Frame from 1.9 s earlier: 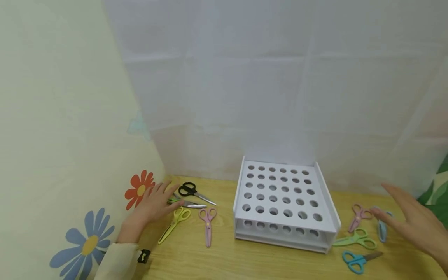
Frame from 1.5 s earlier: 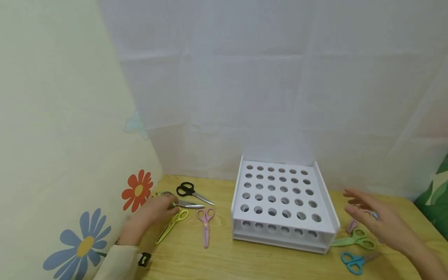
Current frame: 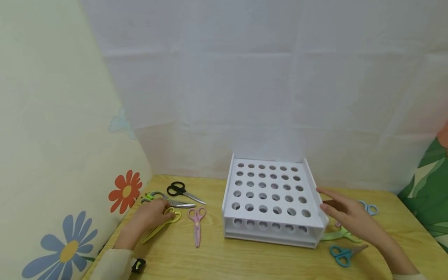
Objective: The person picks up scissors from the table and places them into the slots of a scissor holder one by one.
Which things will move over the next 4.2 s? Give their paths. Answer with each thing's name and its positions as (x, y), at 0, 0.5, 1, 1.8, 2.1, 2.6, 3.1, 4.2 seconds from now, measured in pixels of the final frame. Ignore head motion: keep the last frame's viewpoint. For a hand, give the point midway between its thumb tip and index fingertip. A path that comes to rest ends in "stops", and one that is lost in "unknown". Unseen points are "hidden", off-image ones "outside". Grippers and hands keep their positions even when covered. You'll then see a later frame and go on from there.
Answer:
yellow craft scissors: (163, 223) (164, 222) (167, 221) (168, 220) (167, 219) (166, 215) (173, 209) (193, 196)
left hand: (165, 214) (165, 213) (171, 210) (171, 211) (170, 210) (167, 206) (172, 199) (188, 189)

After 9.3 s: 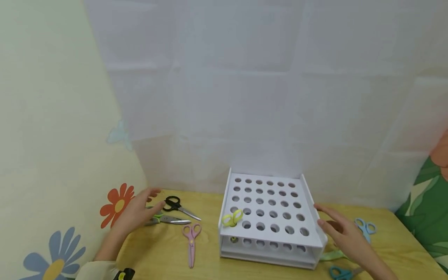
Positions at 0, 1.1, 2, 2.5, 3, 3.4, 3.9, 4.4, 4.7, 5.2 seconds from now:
left hand: (156, 199) (135, 213) (138, 217) (138, 223) (141, 218) (142, 216) (143, 217) (145, 218) (146, 214) (150, 203)

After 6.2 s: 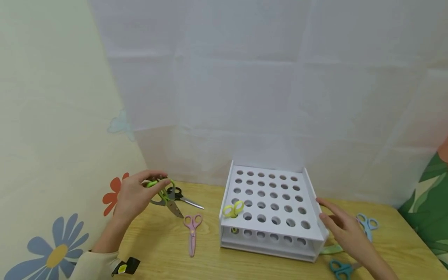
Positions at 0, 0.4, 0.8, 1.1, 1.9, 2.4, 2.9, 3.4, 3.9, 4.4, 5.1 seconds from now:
green and grey kitchen shears: (165, 196) (177, 195) (189, 193) (190, 186) (217, 178) (219, 182) (225, 184) (230, 185) (234, 188) stops
left hand: (160, 179) (172, 177) (185, 174) (188, 173) (212, 163) (216, 167) (223, 169) (225, 168) (231, 175) (232, 179) (229, 184)

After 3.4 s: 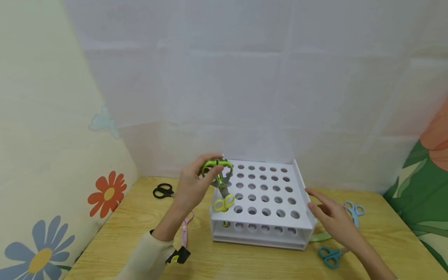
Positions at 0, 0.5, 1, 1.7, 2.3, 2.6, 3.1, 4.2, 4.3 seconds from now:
left hand: (214, 163) (221, 169) (222, 173) (219, 179) (219, 172) (215, 168) (200, 163) (149, 173) (149, 178)

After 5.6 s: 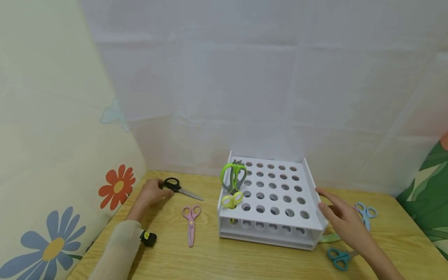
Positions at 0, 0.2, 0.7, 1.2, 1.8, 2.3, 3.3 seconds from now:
black-handled scissors: (179, 189) (178, 187) (175, 188) (175, 186) (177, 182) (182, 179) (185, 178)
left hand: (162, 188) (161, 186) (157, 182) (157, 177) (159, 172) (163, 165) (171, 161)

